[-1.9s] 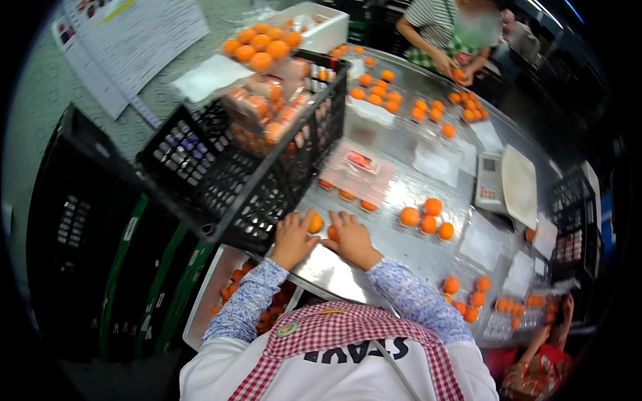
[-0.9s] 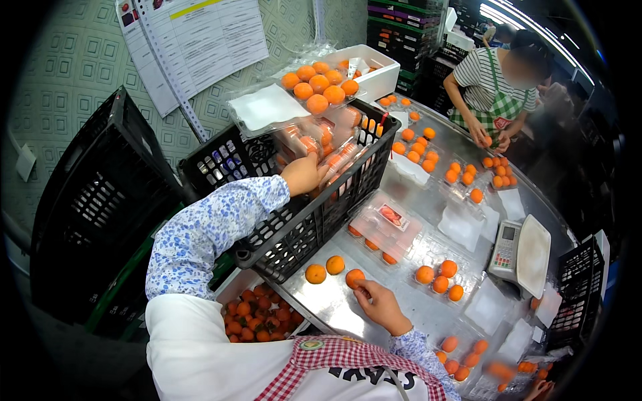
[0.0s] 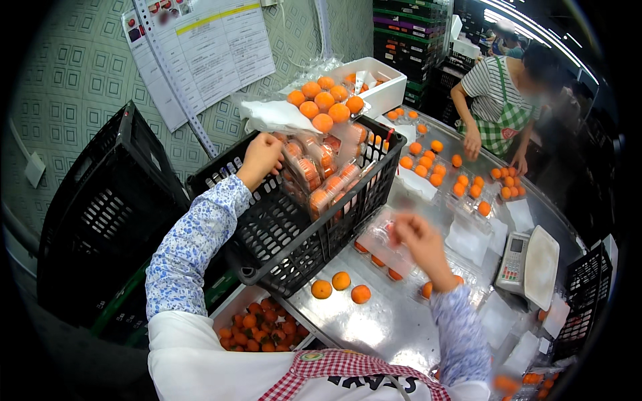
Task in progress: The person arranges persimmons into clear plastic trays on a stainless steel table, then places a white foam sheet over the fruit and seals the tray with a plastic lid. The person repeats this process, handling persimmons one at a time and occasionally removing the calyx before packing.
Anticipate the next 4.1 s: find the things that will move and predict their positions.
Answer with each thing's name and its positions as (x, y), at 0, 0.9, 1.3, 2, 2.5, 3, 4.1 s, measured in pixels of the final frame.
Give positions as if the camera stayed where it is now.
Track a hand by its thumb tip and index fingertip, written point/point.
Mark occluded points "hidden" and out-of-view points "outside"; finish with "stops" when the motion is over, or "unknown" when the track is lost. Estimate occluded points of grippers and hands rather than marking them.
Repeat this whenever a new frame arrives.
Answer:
clear plastic clamshell tray with label: (309, 108) (316, 111) (328, 108) (328, 112) (345, 94) (422, 264) (401, 331)
white foam sheet: (273, 115) (287, 119) (326, 105) (329, 110) (344, 93) (419, 261) (402, 322)
left hand: (282, 140)/(279, 148) (279, 99)/(281, 91) (304, 85)/(298, 89) (305, 87)/(286, 91) (330, 64)/(328, 65) (450, 205)/(437, 183) (423, 308)/(430, 293)
right hand: (398, 225)/(392, 220) (338, 128)/(335, 126) (337, 130)/(333, 128) (353, 89)/(353, 94) (372, 77)/(371, 81) (470, 297)/(461, 284) (403, 369)/(399, 364)

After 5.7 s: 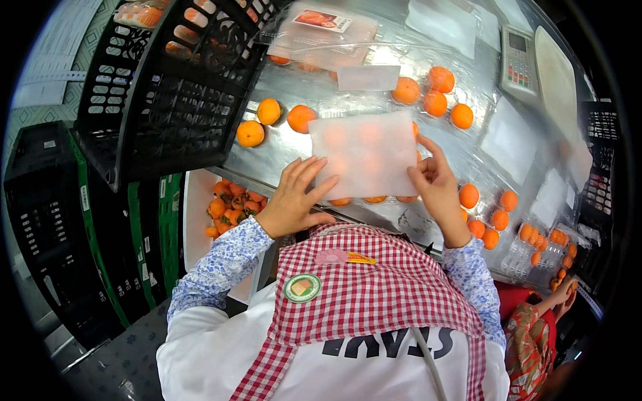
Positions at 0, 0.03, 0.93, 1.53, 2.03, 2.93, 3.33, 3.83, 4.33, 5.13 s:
white foam sheet: (364, 155) (365, 155) (377, 75) (373, 77) (378, 84) stops
orange persimmon with green calyx: (406, 197) (406, 197) (406, 197) (406, 197) (407, 190) (426, 213) (414, 219) (400, 223) (390, 214) (404, 228)
left hand: (330, 213)/(334, 176) (329, 208)/(334, 174) (315, 77)/(314, 68) (316, 79)/(303, 55) (329, 109)/(323, 88) (365, 186)/(369, 181) (399, 234)/(413, 180) (395, 219)/(412, 192) (377, 187)/(407, 187) (385, 204)/(414, 186)
right hand: (411, 170)/(418, 138) (414, 165)/(418, 136) (455, 155)/(449, 149) (431, 191)/(438, 179) (393, 199)/(419, 176) (437, 215)/(424, 190) (438, 202)/(404, 202) (425, 210)/(395, 228) (417, 222)/(426, 209) (391, 229)/(422, 204)

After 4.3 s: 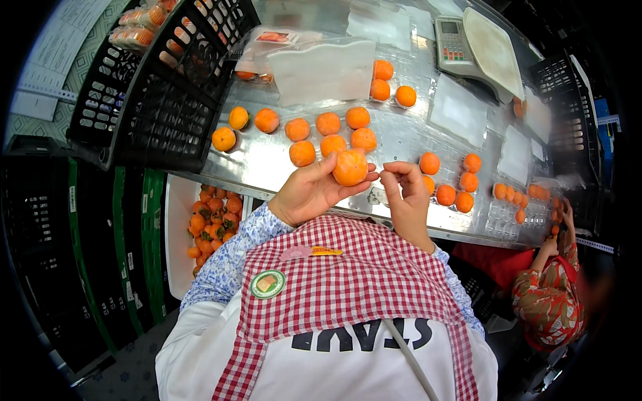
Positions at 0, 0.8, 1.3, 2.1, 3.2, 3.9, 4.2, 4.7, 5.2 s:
orange persimmon with green calyx: (349, 167) (362, 170) (358, 172) (357, 169) (383, 175) (369, 182) (368, 181) (371, 182) (370, 173)
left hand: (334, 150)/(364, 153) (342, 158)/(367, 144) (338, 154)/(368, 147) (340, 161)/(361, 145) (328, 155)/(335, 168) (354, 174)/(365, 161) (360, 185)/(364, 160) (367, 202)/(371, 161) (367, 190)/(367, 153)
right hand: (380, 179)/(385, 168) (357, 190)/(375, 151) (355, 194)/(372, 156) (383, 179)/(384, 171) (369, 200)/(387, 155) (364, 197)/(377, 166) (366, 201)/(378, 166) (405, 172)/(398, 164) (389, 186)/(396, 164)

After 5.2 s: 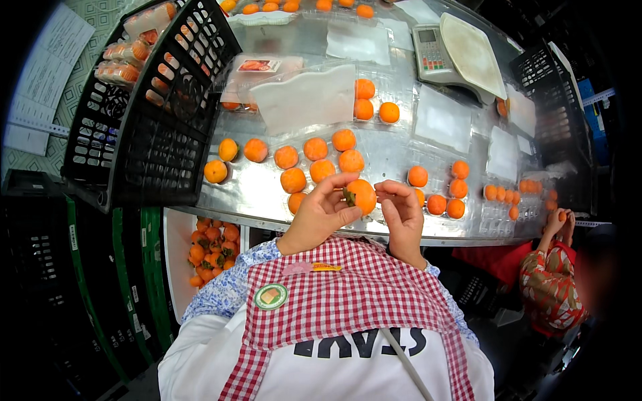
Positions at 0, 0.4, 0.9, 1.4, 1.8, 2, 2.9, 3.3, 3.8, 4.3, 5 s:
orange persimmon with green calyx: (360, 196) (363, 204) (368, 205) (366, 205) (371, 201) (380, 196) (404, 204) (410, 212) (421, 206) (439, 182) (438, 182)
left hand: (359, 213)/(356, 177) (360, 206)/(357, 182) (354, 204)/(349, 194) (357, 205)/(353, 201) (336, 183)/(343, 181) (335, 184)/(342, 183) (392, 188)/(411, 195) (401, 199)/(414, 203) (382, 199)/(391, 201) (358, 195)/(374, 198) (345, 195)/(356, 194)
right hand: (380, 206)/(384, 184) (355, 230)/(369, 180) (359, 220)/(374, 190) (359, 220)/(371, 191) (361, 223)/(377, 180) (377, 208)/(378, 183) (399, 228)/(425, 187) (404, 227)/(417, 195) (420, 218)/(430, 192) (437, 192)/(443, 170) (437, 190)/(439, 172)

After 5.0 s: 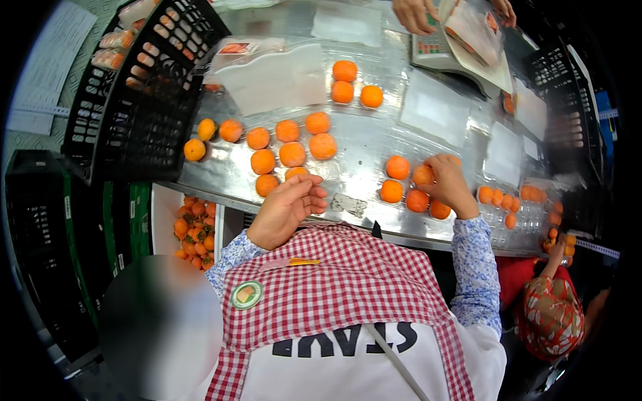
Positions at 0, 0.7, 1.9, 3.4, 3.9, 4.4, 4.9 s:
orange persimmon with green calyx: (322, 146) (320, 146) (309, 157) (333, 197) (352, 199) (376, 204) (374, 200)
left hand: (305, 181)/(319, 180) (268, 189)/(280, 186) (261, 158)/(280, 159) (307, 194)/(321, 164) (342, 187)/(361, 175) (378, 215)/(379, 179) (355, 191)/(373, 177)
right hand: (424, 185)/(427, 165) (328, 169)/(314, 135) (305, 180)/(321, 138) (328, 227)/(341, 173) (353, 229)/(373, 181) (365, 221)/(393, 184) (368, 218)/(383, 176)

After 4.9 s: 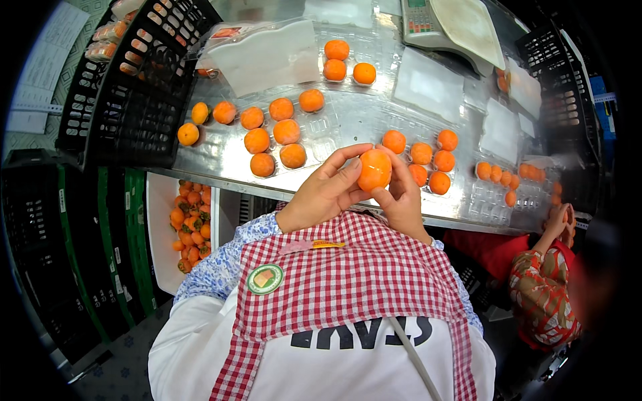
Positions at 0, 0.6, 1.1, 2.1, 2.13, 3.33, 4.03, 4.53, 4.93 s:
orange persimmon with green calyx: (373, 170) (384, 170) (410, 179) (420, 182) (420, 181) (413, 171) (446, 202) (443, 198) (437, 198)
left hand: (354, 161)/(371, 149) (363, 163)/(378, 150) (390, 179)/(400, 160) (415, 191)/(412, 163) (414, 191)/(412, 163) (409, 180)/(403, 156) (413, 158)/(434, 150) (409, 161)/(421, 156) (402, 161)/(416, 155)
right hand: (368, 189)/(380, 148) (387, 181)/(394, 151) (430, 183)/(406, 164) (424, 191)/(425, 159) (423, 190)/(426, 158) (422, 186)/(423, 157) (449, 211)/(449, 192) (446, 208)/(447, 188) (441, 207)/(443, 188)

